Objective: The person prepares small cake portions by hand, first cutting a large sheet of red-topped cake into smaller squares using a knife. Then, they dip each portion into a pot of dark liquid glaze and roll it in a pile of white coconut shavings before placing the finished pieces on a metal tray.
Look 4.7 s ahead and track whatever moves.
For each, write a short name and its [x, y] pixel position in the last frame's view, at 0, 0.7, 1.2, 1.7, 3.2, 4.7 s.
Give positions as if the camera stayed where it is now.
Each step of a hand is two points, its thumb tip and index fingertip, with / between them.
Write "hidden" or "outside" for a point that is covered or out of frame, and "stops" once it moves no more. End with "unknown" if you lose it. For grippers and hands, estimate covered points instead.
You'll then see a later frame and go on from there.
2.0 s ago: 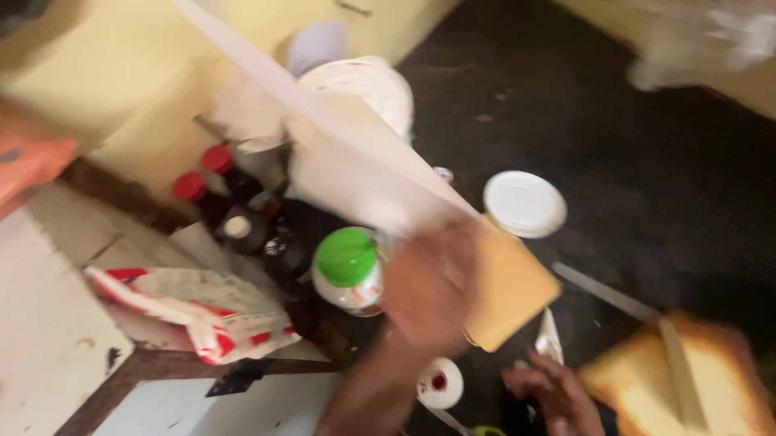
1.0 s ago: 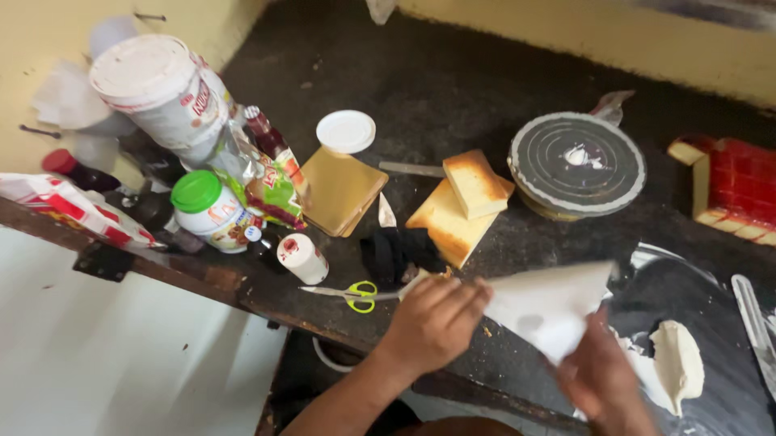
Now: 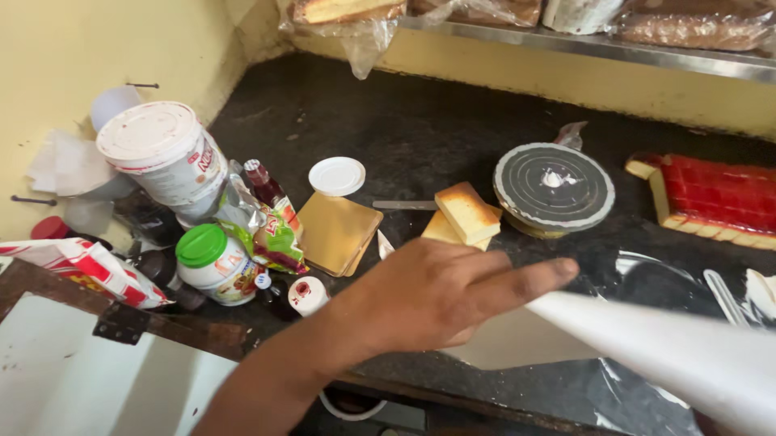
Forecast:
white paper piping cone: [649, 345] [462, 245] [526, 347] [539, 410] [667, 418] [478, 315]
black-handled palette knife: [725, 298] [725, 298] [725, 298] [725, 298] [725, 298] [755, 363]
left hand: [513, 303]/[575, 267] [523, 295]/[528, 253] [426, 286]/[446, 280] [454, 319]/[465, 307] [655, 351]/[637, 334] [438, 273]/[437, 277]
right hand: [734, 340]/[739, 307] [506, 270]/[486, 258] [539, 386]/[556, 342] [550, 415]/[572, 386] [654, 423]/[659, 387] [631, 413]/[652, 397]

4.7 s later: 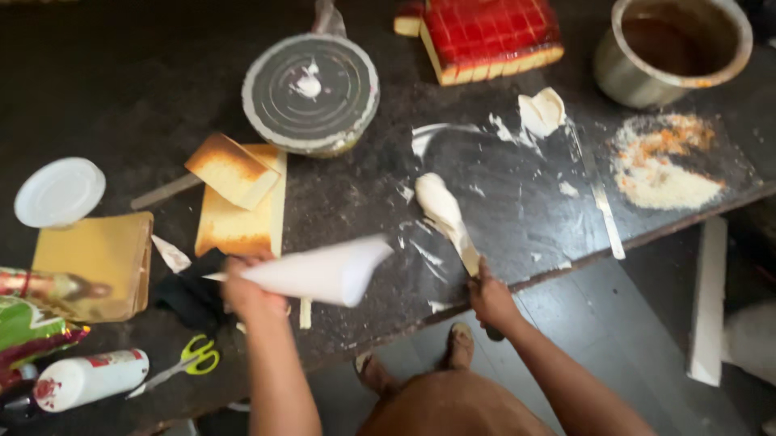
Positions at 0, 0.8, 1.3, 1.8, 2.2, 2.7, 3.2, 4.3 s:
white paper piping cone: [309, 274] [395, 268] [435, 225] [412, 228] [315, 179] [353, 247] [334, 256] [315, 291]
black-handled palette knife: [466, 252] [503, 318] [501, 297] [490, 341] [568, 312] [546, 150] [421, 253] [483, 296]
left hand: [244, 258]/[244, 263] [333, 233]/[325, 232] [413, 238]/[411, 212] [431, 255]/[430, 237] [340, 195]/[330, 176] [379, 265]/[373, 250] [354, 270]/[340, 250] [329, 305]/[313, 279]
right hand: [471, 281]/[485, 254] [524, 329]/[495, 294] [499, 312]/[492, 284] [480, 345]/[467, 310] [609, 385]/[609, 337] [541, 196]/[559, 177] [449, 284]/[444, 249] [510, 334]/[501, 310]

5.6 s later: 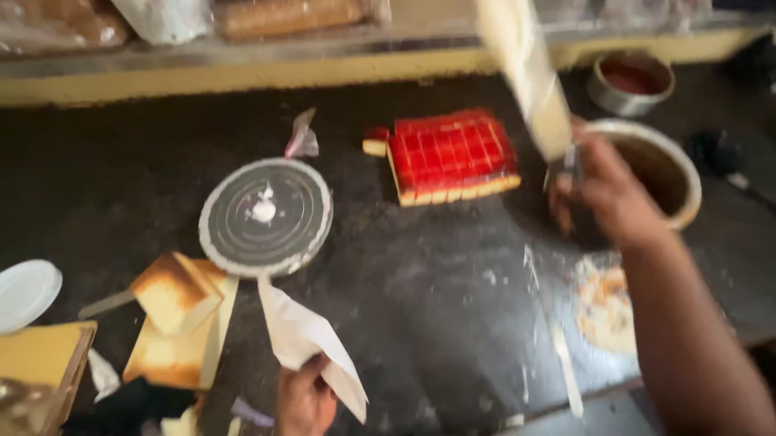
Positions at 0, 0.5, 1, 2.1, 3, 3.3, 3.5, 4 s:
white paper piping cone: [309, 343] [325, 316] [329, 326] outside outside outside outside outside
black-handled palette knife: [543, 109] outside [562, 21] [375, 351] stops
left hand: [323, 357]/[310, 333] [356, 319]/[345, 305] [344, 329]/[334, 310] outside outside [277, 411]/[297, 360] [264, 383]/[298, 349] outside/[223, 410]
right hand: [565, 187]/[559, 131] [552, 6]/outside [579, 77]/[574, 54] outside/[319, 406] outside [302, 390]/[295, 372] [297, 368]/[290, 336] [263, 404]/[245, 364]

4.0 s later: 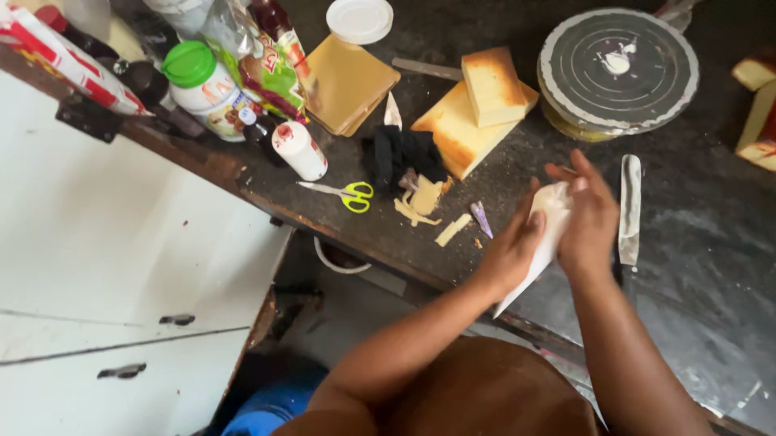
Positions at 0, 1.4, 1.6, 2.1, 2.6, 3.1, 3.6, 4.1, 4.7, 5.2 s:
white paper piping cone: [540, 242] [353, 162] [353, 162] [353, 162] [353, 162] [353, 162] [353, 162] [353, 162] [353, 162] hidden
long thin steel knife: outside outside outside [766, 361] outside outside outside outside [765, 362] outside
left hand: [537, 215]/[531, 181] [394, 186]/[380, 171] [518, 291]/[523, 263] [605, 356]/[612, 336] [698, 414]/[708, 400] outside [773, 426]/[733, 385] [703, 412]/[693, 401] [692, 365]/[673, 351] [656, 199]/[651, 188]
right hand: [570, 197]/[578, 159] [575, 298]/[615, 284] [611, 309]/[649, 301] [715, 425]/[746, 419] [725, 421]/[752, 410] outside outside [734, 374]/outside [715, 362]/[761, 352] outside

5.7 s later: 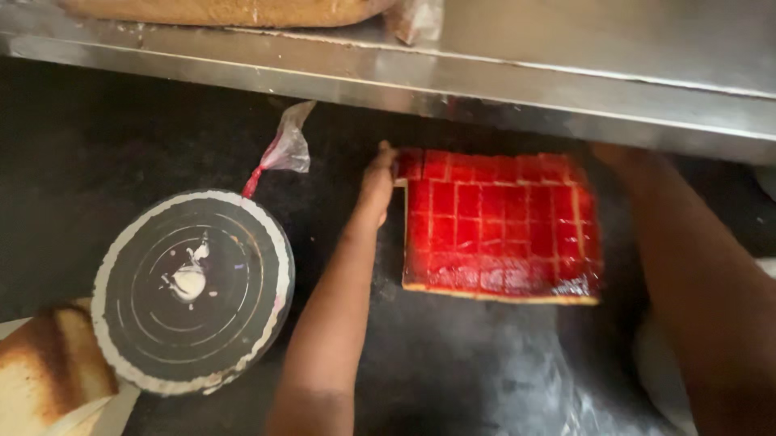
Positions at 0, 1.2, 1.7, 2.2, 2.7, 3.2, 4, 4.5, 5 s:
long thin steel knife: hidden [471, 166] [477, 199] [474, 253] outside outside [575, 378] [585, 419] outside
red-topped sheet cake: [500, 226] [498, 247] [496, 286] [475, 351] [455, 347] [464, 360] [472, 367] [475, 401] outside
left hand: [387, 146]/[408, 150] [418, 143]/[420, 165] [408, 179]/[409, 196] [386, 256]/[386, 252] [363, 313]/[354, 280] [355, 321]/[348, 284] [372, 304]/[368, 287] [380, 347]/[369, 324] outside/[363, 422]
right hand: [575, 114]/[580, 110] [523, 176]/[507, 169] [522, 209]/[501, 202] [507, 262]/[492, 249] outside outside/[579, 434] [575, 374]/[572, 361] [579, 413]/[573, 393] outside

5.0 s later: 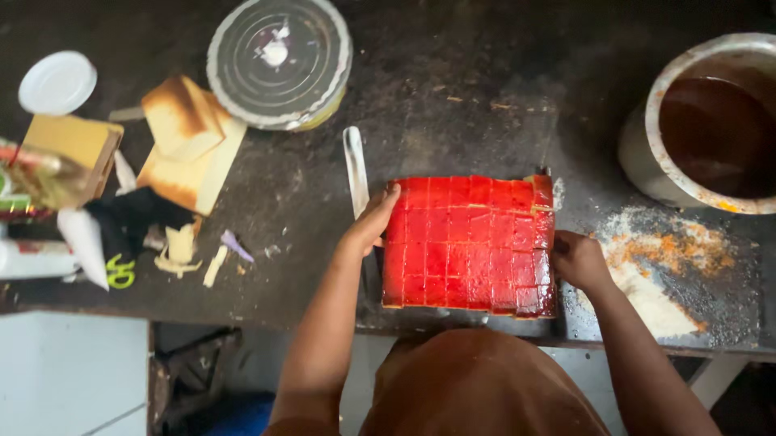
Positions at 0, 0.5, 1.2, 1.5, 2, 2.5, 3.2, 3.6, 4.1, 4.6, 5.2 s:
long thin steel knife: [552, 242] [563, 256] [482, 321] [480, 316] [560, 273] [560, 262] [582, 282] [552, 301] [581, 281] [345, 248] [249, 237]
red-topped sheet cake: [468, 245] [459, 244] [441, 253] [440, 252] [445, 253] [455, 245] [461, 239] stops
left hand: [396, 184]/[395, 187] [407, 310]/[368, 250] [381, 318]/[354, 269] [380, 319]/[353, 269] [435, 312]/[407, 251] [548, 167]/[531, 168] [552, 228]/[545, 201] [516, 351]/[525, 318] [498, 346]/[499, 321] [267, 275]/[249, 246] [123, 229]/[98, 216]
right hand: [546, 249]/[548, 235] [563, 258]/[565, 247] [487, 313]/[501, 320] [489, 308]/[502, 317] [557, 269]/[569, 251] [550, 256]/[554, 240] [574, 284]/[583, 267] [552, 299]/[555, 279] [574, 281]/[582, 257] [360, 246]/[360, 226] [214, 273]/[208, 248]

